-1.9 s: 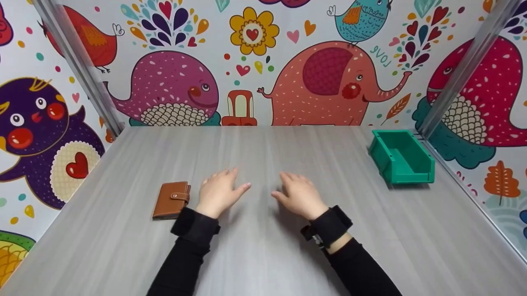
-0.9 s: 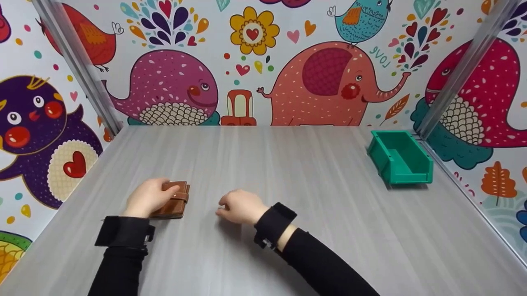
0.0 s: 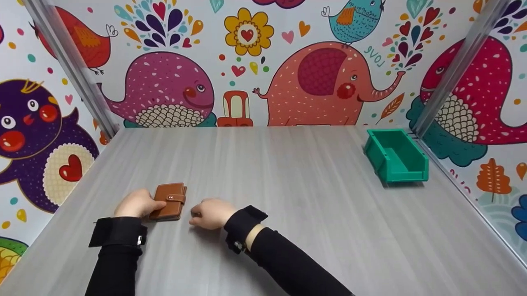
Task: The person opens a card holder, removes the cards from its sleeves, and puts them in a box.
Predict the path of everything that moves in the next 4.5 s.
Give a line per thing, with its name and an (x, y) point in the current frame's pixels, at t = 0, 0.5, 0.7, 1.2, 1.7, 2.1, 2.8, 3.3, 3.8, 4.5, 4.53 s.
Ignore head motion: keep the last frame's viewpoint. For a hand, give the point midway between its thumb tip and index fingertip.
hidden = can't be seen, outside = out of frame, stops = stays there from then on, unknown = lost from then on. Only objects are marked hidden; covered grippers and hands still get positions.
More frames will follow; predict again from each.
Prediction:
brown leather card holder: (168, 201) (170, 201) (170, 202) (171, 203) (175, 200) (185, 195) (220, 185) (245, 183) (264, 184) (277, 187) (277, 187)
left hand: (157, 210) (158, 208) (160, 209) (161, 210) (166, 205) (173, 201) (209, 192) (236, 189) (256, 192) (267, 196) (267, 197)
right hand: (195, 225) (189, 220) (188, 219) (187, 217) (191, 221) (199, 213) (234, 201) (260, 197) (278, 197) (291, 201) (291, 201)

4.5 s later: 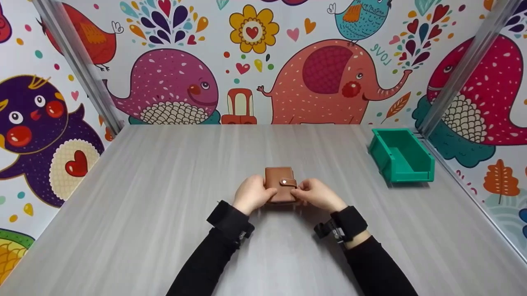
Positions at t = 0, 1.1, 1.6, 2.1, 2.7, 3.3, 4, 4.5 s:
brown leather card holder: (280, 185) (284, 194) (285, 196) (285, 196) (285, 196) (283, 196) stops
left hand: (271, 195) (275, 203) stops
right hand: (294, 200) (297, 208) (299, 210) (300, 209) (295, 193) (288, 196) stops

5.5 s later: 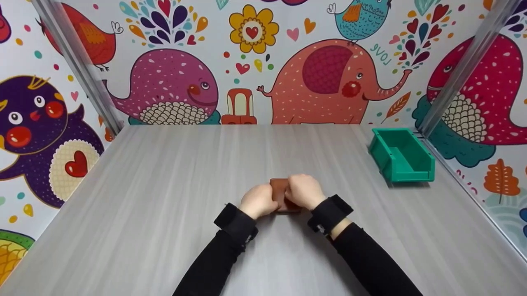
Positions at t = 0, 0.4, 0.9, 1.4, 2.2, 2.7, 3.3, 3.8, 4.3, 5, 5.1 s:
brown leather card holder: (283, 197) (283, 196) (284, 196) (284, 196) (285, 196) (285, 197) (285, 197) (285, 197) (285, 196) (290, 191) (290, 187)
left hand: (273, 206) (274, 206) (275, 206) (275, 205) (275, 205) (276, 205) (276, 204) (276, 206) (275, 205) (293, 207) (296, 208)
right hand: (292, 194) (292, 194) (293, 193) (293, 193) (307, 189) (315, 192) (317, 198) stops

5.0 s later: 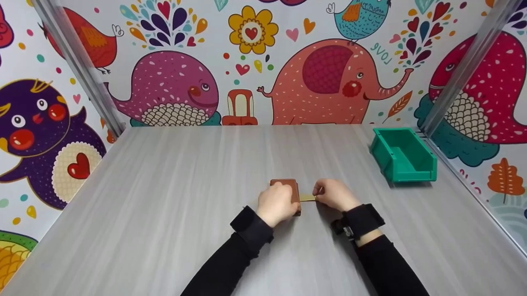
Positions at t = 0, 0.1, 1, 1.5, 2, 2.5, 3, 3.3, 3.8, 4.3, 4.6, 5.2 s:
brown leather card holder: (290, 192) (290, 187) (285, 184) (286, 181) (287, 195) (280, 196) (274, 198) (272, 198) stops
left hand: (293, 208) (296, 209) (297, 203) (295, 202) (288, 194) (279, 195) (266, 192) (258, 193) (248, 196) (244, 200) (242, 202) (242, 205)

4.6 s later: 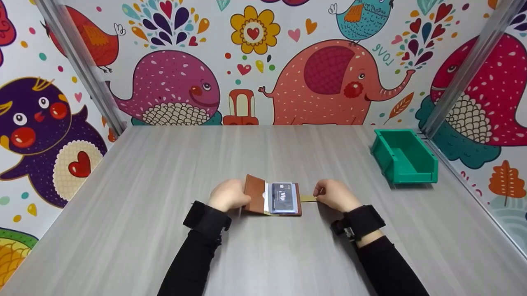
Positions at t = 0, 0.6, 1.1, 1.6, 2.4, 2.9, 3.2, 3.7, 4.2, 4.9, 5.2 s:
right hand: (318, 201) (318, 200) (318, 201) (318, 201) (312, 195) (300, 194) (294, 194) (294, 198) stops

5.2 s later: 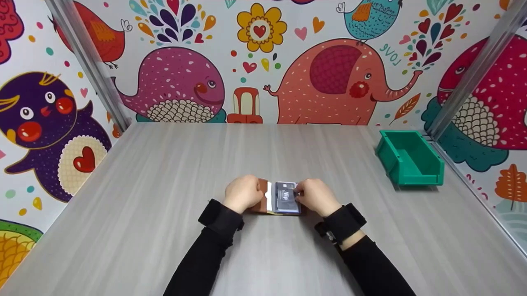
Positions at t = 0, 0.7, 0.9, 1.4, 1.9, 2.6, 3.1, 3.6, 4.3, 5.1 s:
black VIP card: (286, 197) (286, 197) (286, 197) (286, 197) (286, 197) (285, 197) (285, 197) (281, 196) (273, 196) (267, 193)
left hand: (256, 198) (266, 199) (267, 201) (268, 203) (271, 203) (274, 202) (274, 202) (272, 202) (261, 204) (256, 201)

